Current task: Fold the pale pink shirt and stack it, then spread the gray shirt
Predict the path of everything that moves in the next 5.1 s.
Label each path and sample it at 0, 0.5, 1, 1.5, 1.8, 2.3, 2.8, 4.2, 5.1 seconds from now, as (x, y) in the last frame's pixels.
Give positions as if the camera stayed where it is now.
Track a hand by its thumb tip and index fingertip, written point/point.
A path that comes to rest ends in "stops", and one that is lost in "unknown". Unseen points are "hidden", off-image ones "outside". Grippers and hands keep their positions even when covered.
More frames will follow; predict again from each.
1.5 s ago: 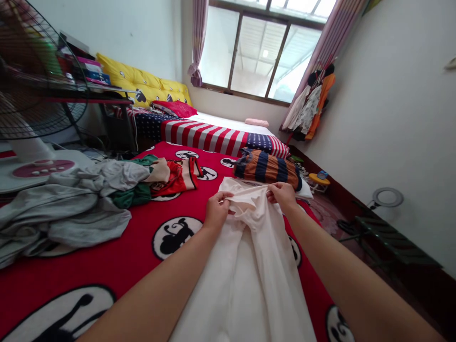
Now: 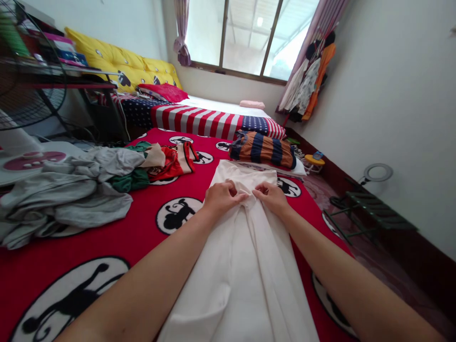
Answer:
pale pink printed shirt: (242, 255) (240, 260) (241, 252) (245, 269) (247, 262) (249, 207) (247, 209) stops
left hand: (244, 192)/(235, 197) (236, 193)/(238, 185) (222, 191)/(226, 181) (175, 281)/(192, 280) (209, 276)/(215, 282) (224, 196)/(226, 202) (221, 216)/(218, 198) (227, 200)/(238, 190) (236, 166)/(245, 164)
right hand: (255, 190)/(256, 191) (255, 192)/(256, 191) (259, 197)/(257, 192) (314, 306)/(288, 295) (297, 300)/(282, 300) (271, 215)/(266, 209) (279, 200)/(277, 194) (252, 204)/(247, 198) (245, 187)/(246, 174)

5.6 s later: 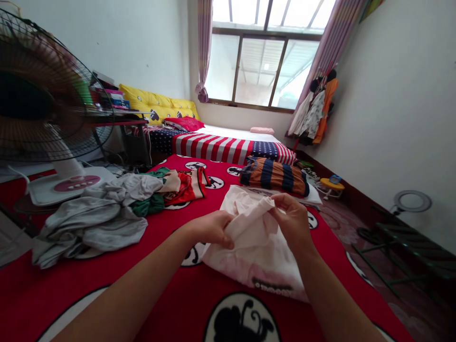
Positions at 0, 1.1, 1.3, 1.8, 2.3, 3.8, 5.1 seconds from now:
left hand: (236, 247)/(242, 234) (231, 201)/(223, 193) (230, 201)/(226, 195) (235, 198)/(229, 191) (226, 242)/(221, 227) (258, 216)/(253, 198) (235, 211)/(225, 210)
right hand: (265, 201)/(267, 202) (283, 214)/(285, 217) (282, 216)/(280, 205) (279, 202)/(276, 201) (268, 225)/(268, 226) (269, 217)/(271, 209) (276, 221)/(275, 215)

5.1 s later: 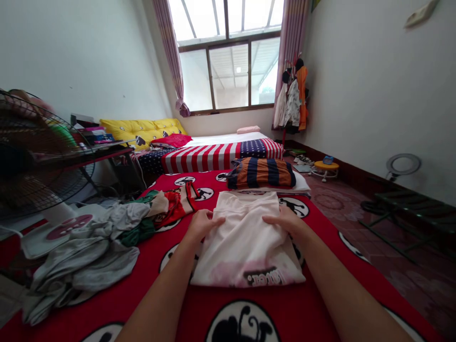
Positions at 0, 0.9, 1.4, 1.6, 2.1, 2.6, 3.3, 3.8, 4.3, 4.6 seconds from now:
pale pink printed shirt: (247, 239) (249, 229) (248, 227) (247, 249) (249, 260) (251, 252) (255, 249) (250, 246) stops
left hand: (223, 218)/(215, 219) (222, 199)/(219, 202) (219, 248)/(218, 238) (206, 282)/(209, 266) (221, 225)/(216, 214) (220, 203)/(220, 201) (248, 232)/(242, 216) (215, 217)/(211, 219) (220, 209)/(217, 210) (220, 196)/(220, 197)
right hand: (263, 219)/(263, 213) (282, 208)/(286, 201) (288, 255)/(282, 255) (298, 298)/(290, 302) (277, 228)/(274, 219) (281, 212)/(281, 204) (268, 218)/(273, 206) (223, 285)/(218, 269) (215, 285)/(211, 290) (213, 289)/(212, 300)

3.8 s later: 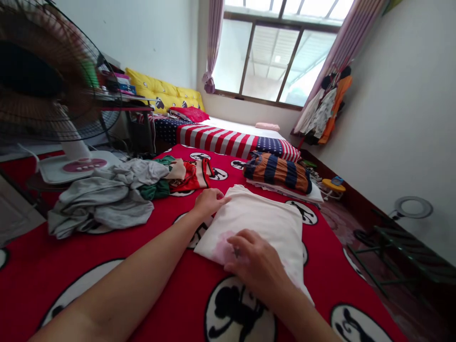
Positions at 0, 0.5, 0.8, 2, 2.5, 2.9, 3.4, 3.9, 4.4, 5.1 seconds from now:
pale pink printed shirt: (260, 233) (260, 236) (261, 233) (253, 223) (260, 229) (265, 233) (258, 236) (265, 239) (265, 240) (265, 236)
left hand: (230, 198)/(224, 198) (234, 192)/(230, 193) (237, 181)/(235, 181) (210, 192)/(213, 190) (200, 179)/(202, 182) (192, 177)/(197, 180) (218, 203)/(219, 202) (222, 261)/(225, 265) (219, 274)/(216, 278) (267, 226)/(256, 207)
right hand: (232, 258)/(230, 244) (224, 256)/(220, 259) (223, 259)/(220, 268) (260, 252)/(240, 237) unknown

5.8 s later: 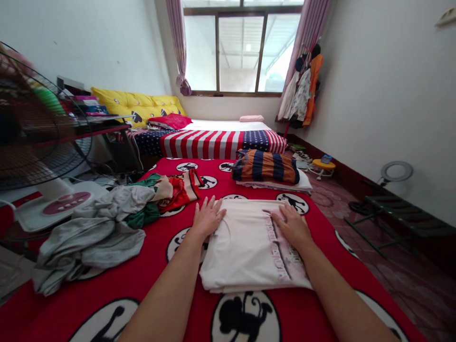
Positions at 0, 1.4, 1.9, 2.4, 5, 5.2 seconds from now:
pale pink printed shirt: (251, 244) (265, 236) (263, 155) (266, 164) stops
gray shirt: (91, 236) (91, 236) (91, 236) (91, 236) (226, 252) (217, 253)
left hand: (225, 210)/(222, 200) (212, 205)/(216, 201) (214, 207)/(218, 203) (215, 207)/(219, 204) (246, 234)/(255, 201) (202, 206)/(204, 189)
right hand: (276, 213)/(281, 205) (290, 201)/(290, 190) (256, 109)/(250, 114) unknown

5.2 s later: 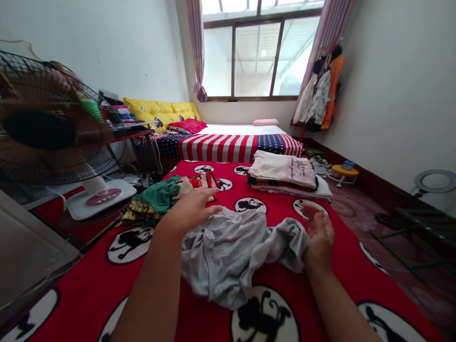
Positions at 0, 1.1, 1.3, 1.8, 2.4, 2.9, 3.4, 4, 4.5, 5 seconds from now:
gray shirt: (235, 252) (270, 229) (263, 229) (256, 234) (243, 274) (233, 201) (255, 214) (234, 204) (244, 215) (250, 221)
left hand: (223, 206)/(224, 191) (228, 213)/(227, 202) (232, 215)/(232, 204) (248, 202)/(243, 193) (242, 238)/(245, 218) (196, 172)/(198, 168) (259, 201)/(259, 198) (196, 170)/(194, 171) (177, 174)/(169, 168) unknown
right hand: (316, 213)/(308, 207) (307, 212)/(306, 211) (288, 220)/(298, 210) (263, 242)/(257, 227) (258, 235)/(257, 231) (278, 216)/(276, 212) (268, 227)/(265, 218) (296, 217)/(299, 209) (326, 213)/(335, 210) (285, 222)/(292, 208)

